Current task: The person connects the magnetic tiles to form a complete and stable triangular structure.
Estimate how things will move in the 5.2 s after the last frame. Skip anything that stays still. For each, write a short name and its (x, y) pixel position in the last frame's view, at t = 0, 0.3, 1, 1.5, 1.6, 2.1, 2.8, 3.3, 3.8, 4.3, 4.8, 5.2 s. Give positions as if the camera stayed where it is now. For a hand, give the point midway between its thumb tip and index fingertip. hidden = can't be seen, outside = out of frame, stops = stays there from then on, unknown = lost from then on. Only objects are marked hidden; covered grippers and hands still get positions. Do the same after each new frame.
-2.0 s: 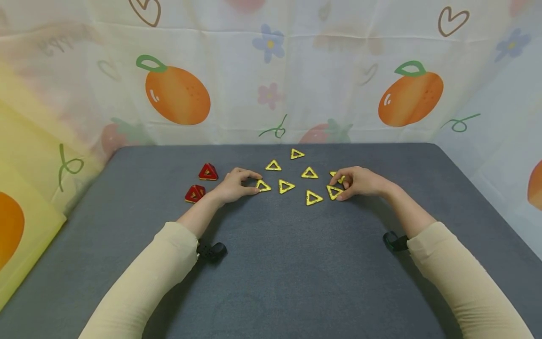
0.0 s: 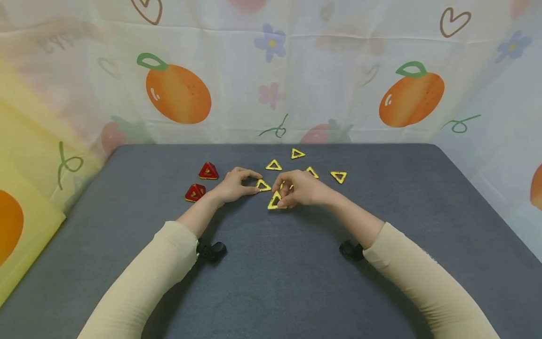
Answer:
yellow and red triangular magnetic tile: (276, 202) (260, 215) (258, 222) stops
yellow and red triangular magnetic tile: (263, 186) (263, 186) (263, 186) (263, 186) (263, 186) (262, 187) (247, 195) (247, 216) (250, 217) (252, 218) stops
right hand: (271, 199) (256, 211) (253, 219) (252, 218) (253, 217) (254, 219) stops

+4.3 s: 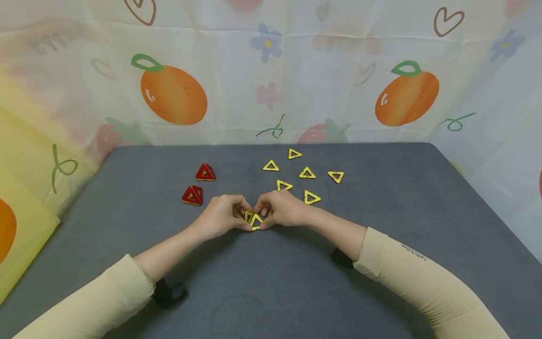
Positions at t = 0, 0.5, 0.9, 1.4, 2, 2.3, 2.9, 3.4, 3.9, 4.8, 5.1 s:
yellow and red triangular magnetic tile: (284, 186) (284, 186) (284, 186) (284, 186) (284, 186) (284, 186) (282, 187) (282, 186) (283, 186) (272, 204) (270, 209)
right hand: (253, 221) (255, 221) (255, 221) (257, 204) (273, 177) (274, 180) (274, 184) (274, 184) (277, 183) (267, 200) (265, 205)

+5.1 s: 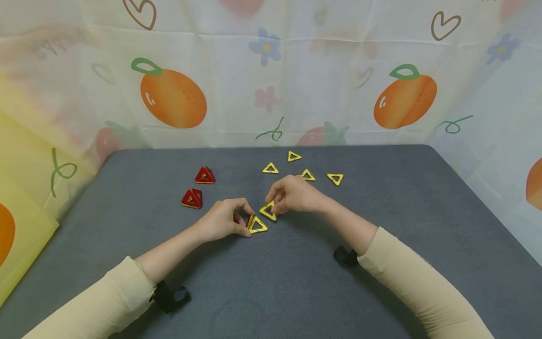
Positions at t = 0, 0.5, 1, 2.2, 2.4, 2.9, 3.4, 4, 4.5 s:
yellow and red triangular magnetic tile: (269, 212) (266, 217) (264, 219) stops
right hand: (264, 208) (261, 214) (258, 217) (252, 221) (252, 221) (252, 219) (270, 197) (297, 184) (302, 191)

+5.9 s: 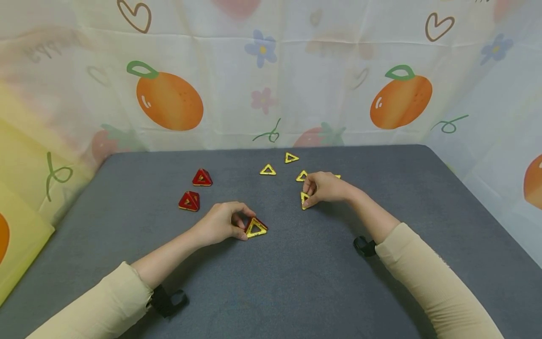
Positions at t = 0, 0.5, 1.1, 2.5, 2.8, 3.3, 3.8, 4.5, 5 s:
yellow and red triangular magnetic tile: (306, 200) (304, 197) (291, 204) (260, 226) (259, 227) stops
right hand: (298, 199) (297, 193) (287, 204) (255, 224) (255, 224) (252, 223) (253, 220) (255, 227) (255, 227)

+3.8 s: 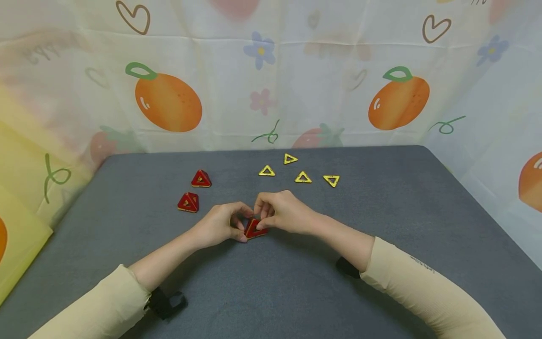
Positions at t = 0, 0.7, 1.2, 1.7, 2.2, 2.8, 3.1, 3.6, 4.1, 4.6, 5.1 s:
yellow and red triangular magnetic tile: (255, 229) (254, 230) (255, 229) (253, 225) (244, 200) (232, 168) (229, 168) (227, 171) (226, 177) stops
left hand: (246, 226) (246, 226) (247, 227) (244, 225) (236, 201) (224, 166) (221, 165) (219, 169) (219, 174) stops
right hand: (252, 221) (254, 228) (254, 228) (253, 225) (243, 200) (236, 169) (234, 169) (231, 173) (230, 177) stops

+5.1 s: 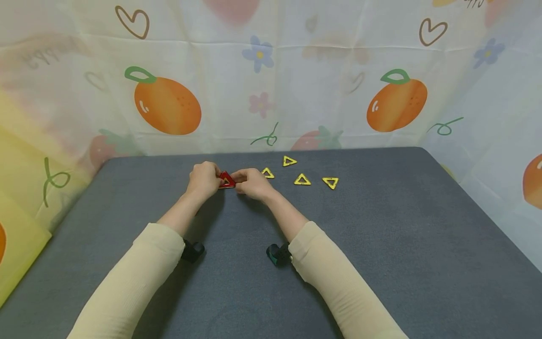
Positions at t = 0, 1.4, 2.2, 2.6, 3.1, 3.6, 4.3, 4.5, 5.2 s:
yellow triangular magnetic tile: (331, 183) (331, 183) (331, 183) (331, 183) (331, 183) (330, 182) (335, 181) (335, 180) (307, 194)
left hand: (218, 179) (248, 169) (262, 164) (263, 167) (263, 170) stops
right hand: (228, 181) (300, 159) (325, 175) (325, 177) (325, 179) (325, 180) (330, 182) (332, 180) (300, 190)

